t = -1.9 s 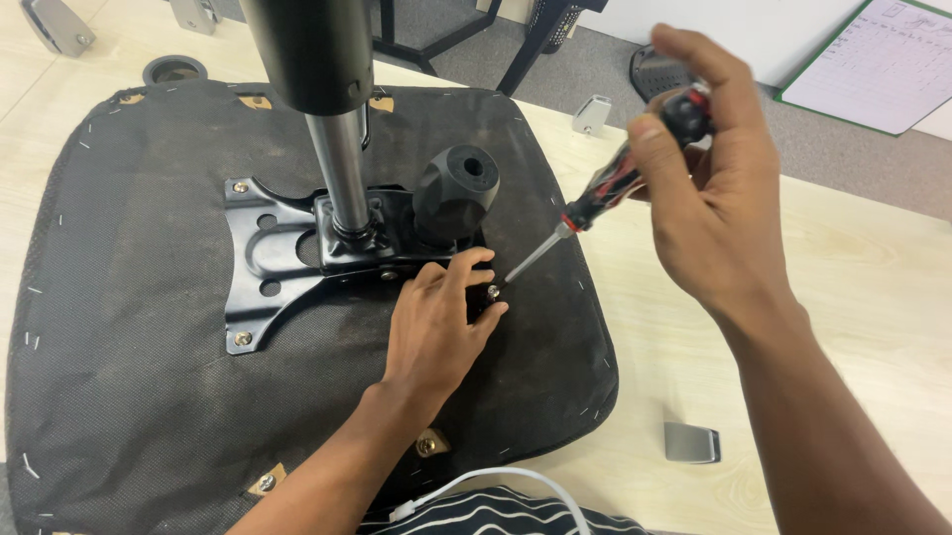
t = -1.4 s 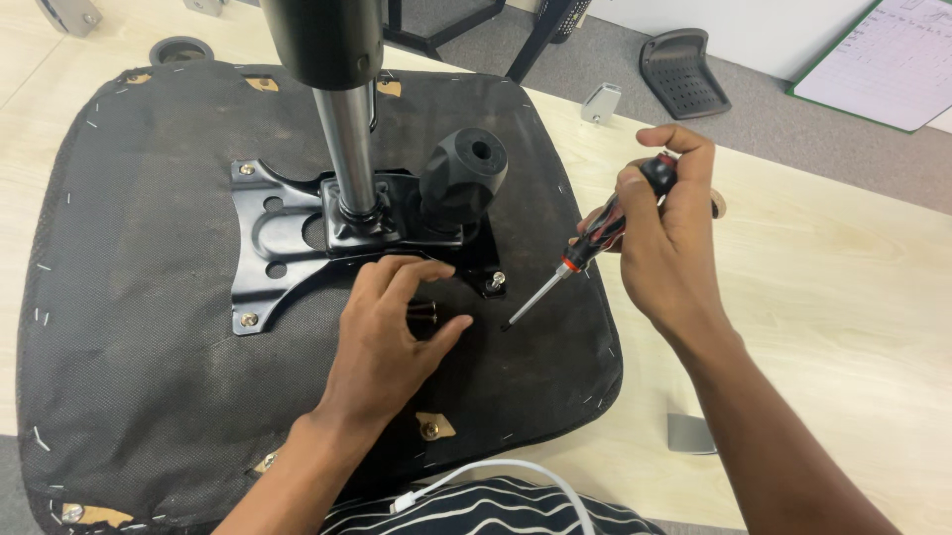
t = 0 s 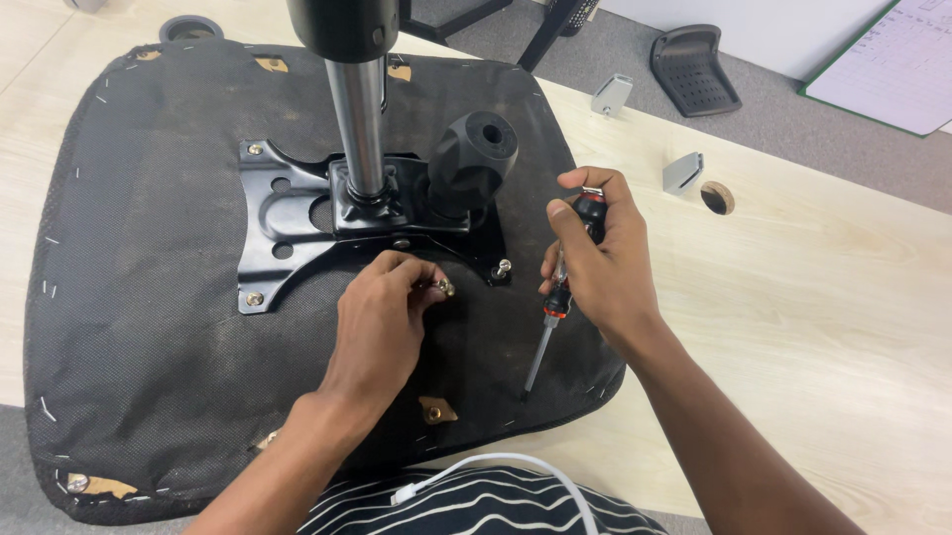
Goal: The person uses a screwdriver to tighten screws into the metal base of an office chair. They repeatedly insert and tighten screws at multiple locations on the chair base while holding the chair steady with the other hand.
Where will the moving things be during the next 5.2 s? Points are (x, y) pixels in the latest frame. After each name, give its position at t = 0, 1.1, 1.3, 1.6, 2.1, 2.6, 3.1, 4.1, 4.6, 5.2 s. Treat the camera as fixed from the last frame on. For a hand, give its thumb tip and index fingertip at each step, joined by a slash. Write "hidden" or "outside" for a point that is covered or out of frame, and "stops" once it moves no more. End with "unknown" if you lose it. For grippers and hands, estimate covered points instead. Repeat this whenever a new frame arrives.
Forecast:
red and black screwdriver: (567, 278) (620, 186) (619, 181) (613, 179) (583, 168) (576, 169) (570, 165) (588, 249) (538, 299) (559, 268)
silver screw: (503, 269) (503, 269) (503, 269) (503, 269) (503, 269) (503, 269) (503, 269) (503, 269) (502, 270) (532, 241)
brassy silver screw: (442, 284) (482, 270) (480, 269) (480, 268) (477, 271) (473, 268) (474, 267) (471, 280) (478, 269) (499, 263)
brassy silver screw: (449, 291) (490, 274) (489, 273) (487, 273) (486, 274) (483, 272) (484, 274) (470, 314) (470, 314) hidden
left hand: (435, 284)/(440, 272) (478, 273)/(487, 265) (476, 272)/(485, 264) (475, 272)/(484, 263) (473, 274)/(481, 265) (471, 273)/(478, 261) (472, 276)/(476, 260) (469, 282)/(470, 271) (480, 275)/(479, 257) (501, 271)/(489, 246)
right hand: (555, 205)/(561, 184) (659, 181)/(710, 100) (657, 175)/(710, 94) (655, 165)/(701, 93) (603, 164)/(654, 60) (565, 164)/(628, 53) (591, 149)/(642, 42) (586, 203)/(620, 173) (504, 265)/(533, 234) (544, 227)/(576, 206)

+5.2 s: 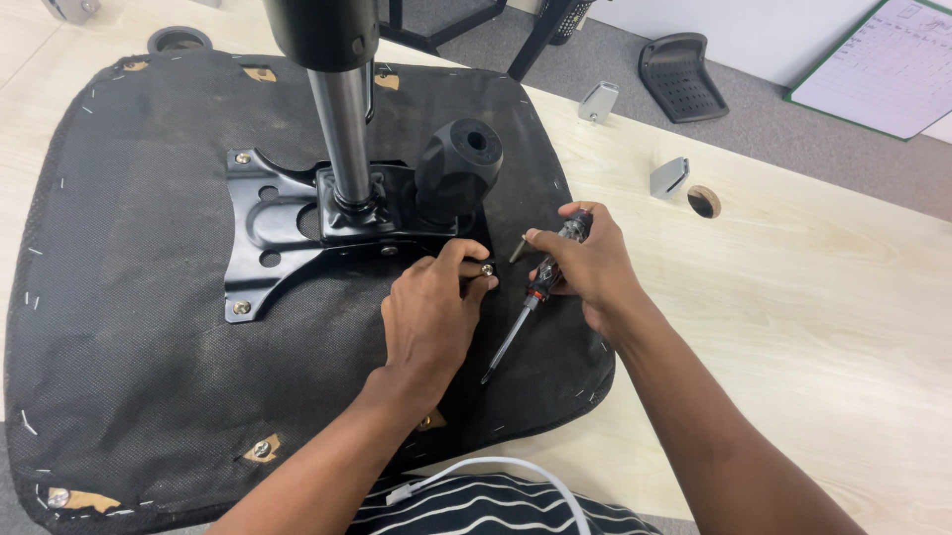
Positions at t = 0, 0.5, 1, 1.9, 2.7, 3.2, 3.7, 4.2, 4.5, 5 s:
red and black screwdriver: (547, 275) (564, 263) (595, 202) (595, 195) (569, 170) (558, 179) (564, 180) stops
left hand: (488, 279)/(477, 253) (495, 278)/(492, 265) (495, 279)/(490, 266) (497, 279)/(491, 274) (490, 279)/(486, 272) (492, 281)/(489, 275) (491, 279)/(490, 273) (490, 280)/(489, 274) (495, 286)/(491, 268) (500, 294)/(484, 264)
right hand: (531, 235)/(564, 214) (571, 212)/(588, 204) (614, 184)/(645, 120) (601, 183)/(640, 117) (600, 170)/(610, 75) (559, 181)/(577, 88) (562, 191)/(573, 114) (572, 181)/(578, 101) (573, 183)/(574, 99) (582, 186)/(605, 111)

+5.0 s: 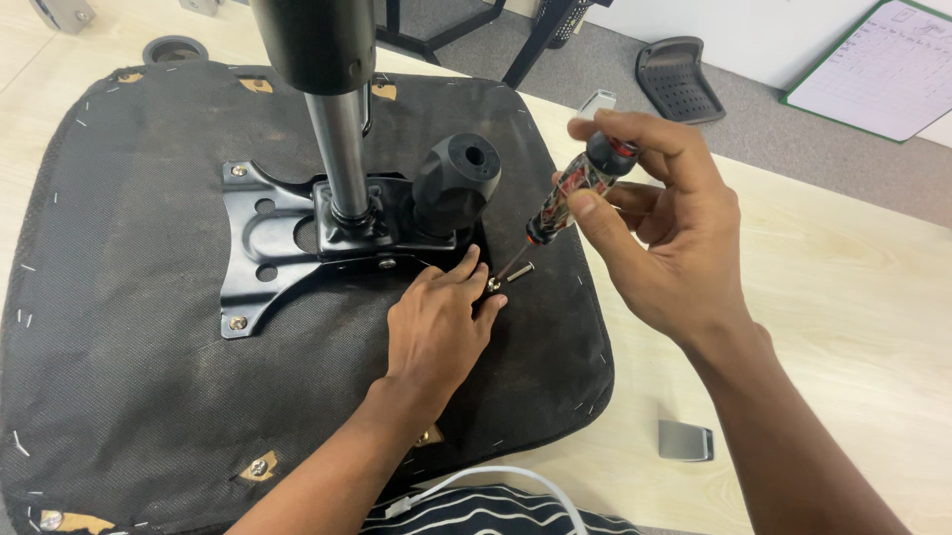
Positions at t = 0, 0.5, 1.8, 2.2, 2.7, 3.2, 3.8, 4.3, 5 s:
red and black screwdriver: (567, 196) (556, 197) (536, 195) (538, 196) (542, 193) (543, 194) (551, 194) stops
right hand: (581, 199)/(604, 124) (581, 204)/(589, 109) (556, 205)/(565, 133) (557, 206)/(573, 138) (561, 205)/(579, 142) (566, 200)/(558, 143) (560, 201)/(573, 138) (556, 206)/(566, 147) (553, 204)/(571, 136)

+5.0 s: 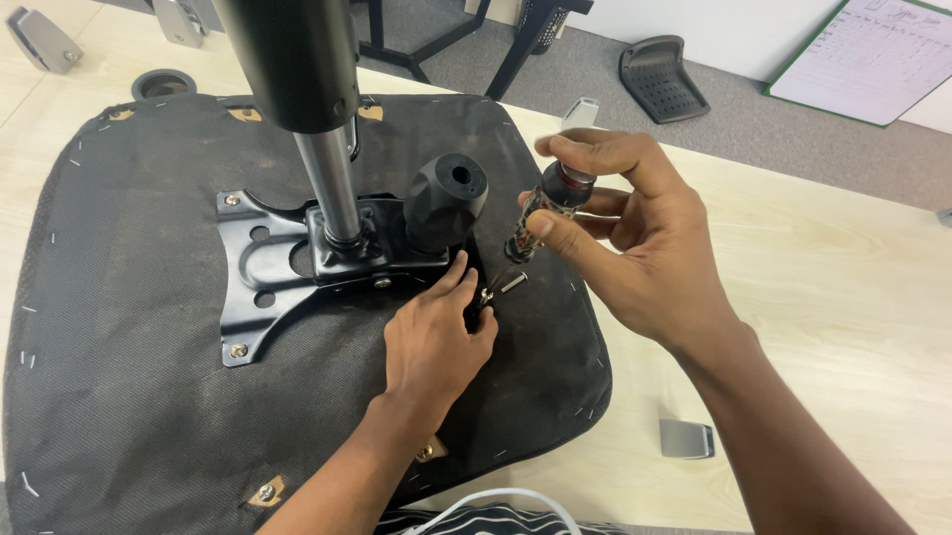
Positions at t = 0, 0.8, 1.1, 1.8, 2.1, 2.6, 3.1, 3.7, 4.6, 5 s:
red and black screwdriver: (537, 218) (538, 224) (530, 226) (519, 225) (541, 219) (531, 224) (527, 224) (533, 228) (528, 232) (519, 233)
right hand: (539, 225)/(552, 160) (560, 227)/(556, 163) (536, 228)/(529, 167) (544, 222)/(534, 157) (544, 214)/(567, 167) (536, 217)/(543, 165) (535, 225)/(538, 169) (535, 230)/(542, 177) (551, 245)/(558, 186) (541, 246)/(531, 185)

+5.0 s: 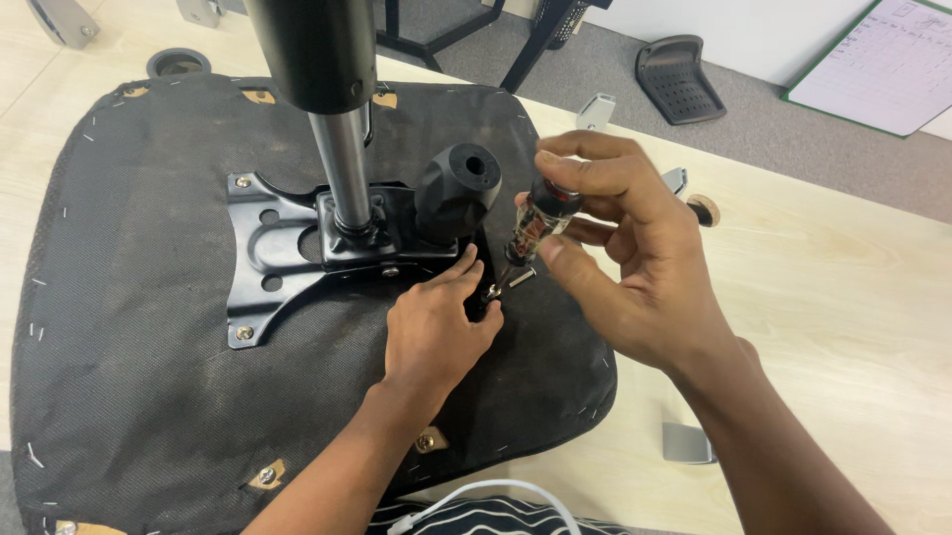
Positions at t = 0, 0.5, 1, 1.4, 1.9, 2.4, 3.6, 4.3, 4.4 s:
right hand: (553, 240)/(547, 177) (537, 240)/(543, 177) (541, 232)/(550, 176) (549, 223)/(565, 169) (549, 235)/(551, 176) (552, 233)/(552, 175) (535, 235)/(554, 188) (524, 231)/(569, 170) (521, 223)/(572, 168)

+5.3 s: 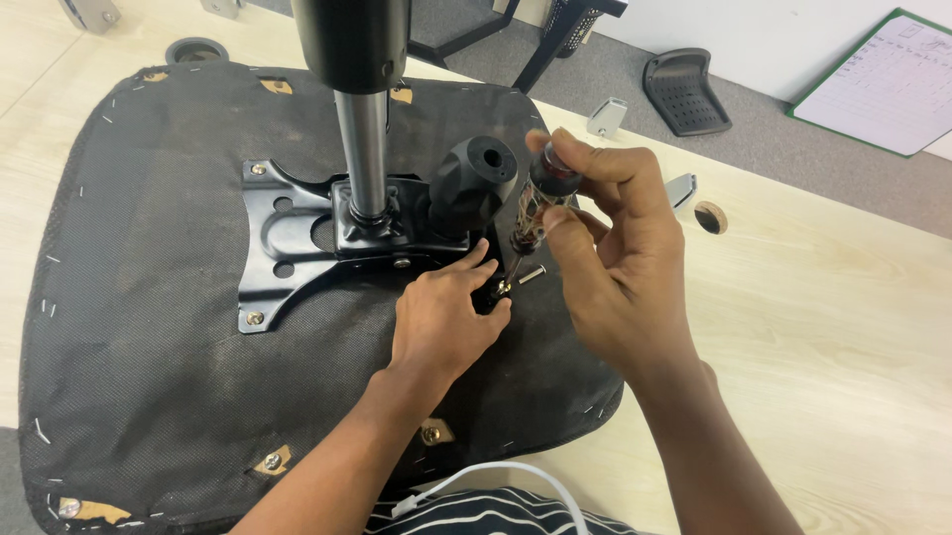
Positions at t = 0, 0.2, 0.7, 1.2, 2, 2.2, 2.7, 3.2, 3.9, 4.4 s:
red and black screwdriver: (535, 213) (550, 210) (568, 210) (563, 210) (565, 210) (556, 210) (552, 215) (559, 210) (550, 213) (563, 215)
right hand: (555, 215)/(562, 160) (560, 211)/(580, 160) (583, 209)/(605, 159) (576, 211)/(587, 151) (575, 207)/(592, 139) (562, 209)/(580, 141) (564, 215)/(571, 153) (574, 200)/(576, 132) (569, 222)/(575, 157) (573, 213)/(585, 155)

